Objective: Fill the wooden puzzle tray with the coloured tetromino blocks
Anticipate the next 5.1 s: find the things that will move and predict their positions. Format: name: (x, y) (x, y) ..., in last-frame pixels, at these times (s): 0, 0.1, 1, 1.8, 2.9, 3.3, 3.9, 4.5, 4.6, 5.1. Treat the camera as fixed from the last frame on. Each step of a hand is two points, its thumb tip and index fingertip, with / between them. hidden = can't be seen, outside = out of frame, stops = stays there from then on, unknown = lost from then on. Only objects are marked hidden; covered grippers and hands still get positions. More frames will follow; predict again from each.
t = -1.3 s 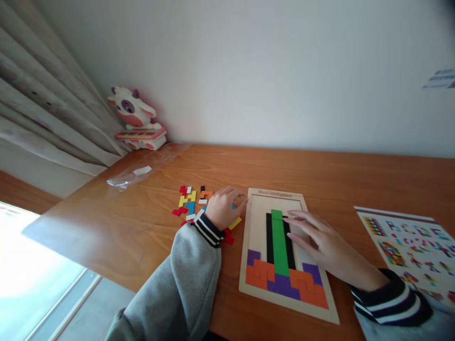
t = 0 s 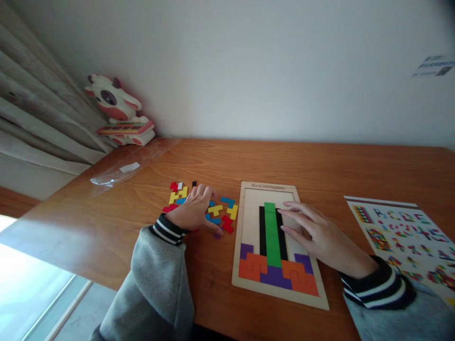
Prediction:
yellow T-shaped block: (232, 212) (237, 205) hidden (235, 202) (236, 203) (236, 203) (240, 205) (260, 226) (261, 229) (260, 232)
red Z-shaped block: (227, 224) (232, 215) (235, 215) (227, 207) stops
purple T-shaped block: (217, 234) (221, 225) hidden hidden hidden hidden hidden hidden hidden hidden
left hand: (223, 233)/(215, 201) (226, 222)/(215, 199) (237, 203)/(233, 187) (240, 208)/(238, 197) (239, 208)/(242, 199) (239, 207)/(242, 200) (245, 208)/(245, 204) (265, 240)/(265, 223) (260, 232)/(263, 220) (254, 232)/(259, 230)
right hand: (285, 228)/(278, 212) (285, 227)/(278, 212) (298, 215)/(289, 203) (302, 215)/(292, 203) (301, 214)/(291, 203) (301, 214)/(291, 202) (301, 213)/(292, 202) (265, 221)/(262, 218) (264, 222)/(263, 222) (269, 215)/(267, 213)

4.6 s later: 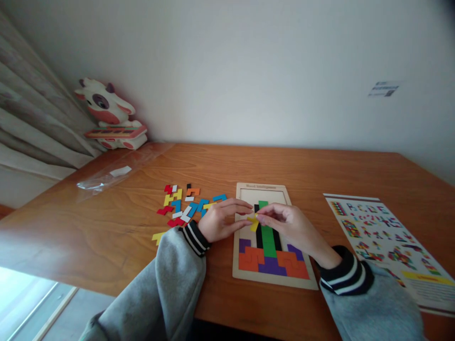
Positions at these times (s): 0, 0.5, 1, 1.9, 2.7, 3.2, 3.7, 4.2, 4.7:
yellow T-shaped block: (253, 224) (252, 227) (253, 232) (253, 237) stops
yellow T-shaped block: (159, 237) (159, 237) (159, 237) (159, 239) (199, 225) (276, 210) (289, 229) (284, 237) (283, 238)
left hand: (253, 225)/(255, 215) (247, 227)/(251, 225) (249, 244)/(257, 241) (169, 227)/(175, 221) (200, 232)/(200, 219) (262, 230)/(265, 221) (246, 244)/(256, 239) stops
right hand: (256, 216)/(255, 217) (260, 211)/(259, 210) (283, 208)/(278, 206) (284, 209)/(281, 206) (278, 209)/(275, 208) (277, 213)/(274, 213) (287, 224)/(283, 218) (280, 229)/(281, 224) (278, 233)/(284, 227)

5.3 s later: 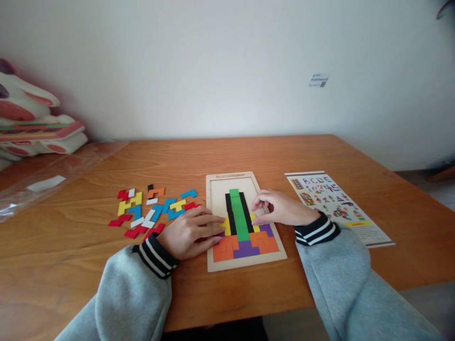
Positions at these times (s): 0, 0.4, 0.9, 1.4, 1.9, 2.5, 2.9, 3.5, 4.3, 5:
red Z-shaped block: (156, 230) (156, 230) (156, 230) (156, 230) (156, 230) (156, 230) (156, 230) (158, 235) (165, 234) (170, 233)
left hand: (219, 237)/(227, 231) (220, 238)/(226, 232) (199, 217)/(208, 209) (114, 207)/(119, 196) (150, 229)/(155, 214) (157, 222)/(161, 206) (160, 218)/(160, 201) (159, 247)/(162, 219) (162, 250)/(167, 223) (166, 249)/(167, 228)
right hand: (252, 225)/(253, 212) (251, 223)/(253, 214) (255, 193)/(254, 193) (257, 192)/(255, 187) (255, 194)/(253, 190) (253, 194)/(250, 190) (253, 194)/(250, 190) (253, 194)/(251, 191) (255, 195)/(251, 190) (195, 213)/(194, 204)

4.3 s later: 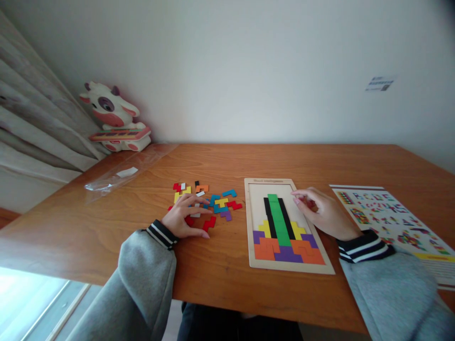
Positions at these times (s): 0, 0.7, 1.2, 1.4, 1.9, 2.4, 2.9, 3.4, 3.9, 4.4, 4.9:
red Z-shaped block: (234, 205) (233, 204) (234, 207) (233, 206) (305, 197) (309, 204) (310, 201) (306, 199) (301, 213) (301, 217) (302, 222)
red Z-shaped block: (210, 224) (213, 224) (215, 225) (214, 225) (215, 214) (260, 194) (258, 203) (257, 205) stops
left hand: (207, 237)/(212, 214) (210, 236)/(211, 219) (209, 234)/(213, 222) (209, 233)/(212, 223) (209, 214)/(213, 218) (255, 198)/(256, 201) (254, 205)/(255, 208) (253, 207)/(253, 209) stops
right hand: (297, 201)/(292, 196) (235, 210)/(235, 202) (234, 214)/(234, 206) (237, 212)/(235, 205) (305, 198)/(301, 191) (306, 202)/(310, 204) (304, 207)/(301, 202) (307, 201)/(301, 199) (299, 211)/(296, 209) (299, 214)/(298, 211) (299, 217)/(299, 216)

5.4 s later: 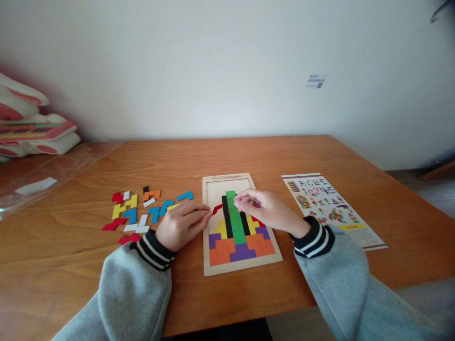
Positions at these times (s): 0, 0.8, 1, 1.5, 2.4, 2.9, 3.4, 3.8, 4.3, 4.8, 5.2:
red Z-shaped block: (217, 208) (213, 221) (214, 223) (215, 224) stops
red Z-shaped block: (114, 224) (114, 224) (114, 224) (114, 224) (114, 224) (114, 224) (114, 224) (120, 225) (117, 234) (149, 231) hidden
red Z-shaped block: (117, 198) (117, 198) (117, 198) (117, 198) (117, 198) (117, 198) (116, 201) (114, 199) (98, 230) (145, 223) hidden
red Z-shaped block: (129, 239) (129, 239) (129, 239) (129, 239) (129, 239) (129, 239) (129, 239) (129, 239) (129, 239) (159, 241) (172, 233)
left hand: (210, 214)/(212, 216) (203, 215)/(210, 212) (206, 218)/(212, 217) (208, 228)/(218, 225) (206, 222)/(213, 218) (188, 217)/(196, 208) (104, 218)/(113, 202) (119, 217)/(123, 199) (110, 250)/(117, 229) (147, 253)/(159, 236) (174, 220)/(175, 200)
right hand: (236, 204)/(234, 204) (215, 215)/(211, 212) (211, 218)/(211, 216) (239, 182)/(236, 183) (254, 191)/(258, 202) (255, 194)/(253, 191) (254, 196)/(252, 190) (252, 196)/(250, 191) (254, 197)/(252, 191) (251, 198)/(249, 194) (249, 197)/(248, 196)

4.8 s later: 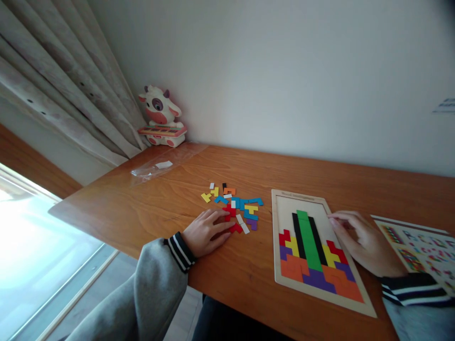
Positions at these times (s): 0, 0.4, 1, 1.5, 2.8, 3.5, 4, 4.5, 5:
orange L-shaped block: (230, 191) (230, 191) hidden hidden hidden (235, 194) (233, 197) (228, 197) (256, 206)
red Z-shaped block: (230, 217) hidden hidden hidden hidden (239, 215) stops
left hand: (228, 233)/(237, 224) (249, 216)/(250, 200) (247, 212)/(244, 198) (250, 212)/(249, 199) (250, 213)/(250, 201) (240, 193)/(240, 188) (238, 201)/(237, 192) (237, 196)/(234, 194) (293, 217)/(296, 214)
right hand: (334, 223)/(329, 218) (333, 222)/(328, 219) (332, 221)/(327, 219) (331, 223)/(325, 220) (332, 223)/(326, 221) (298, 235)/(289, 230) (342, 209)/(332, 201) (348, 206)/(342, 198) (302, 201)/(291, 211)

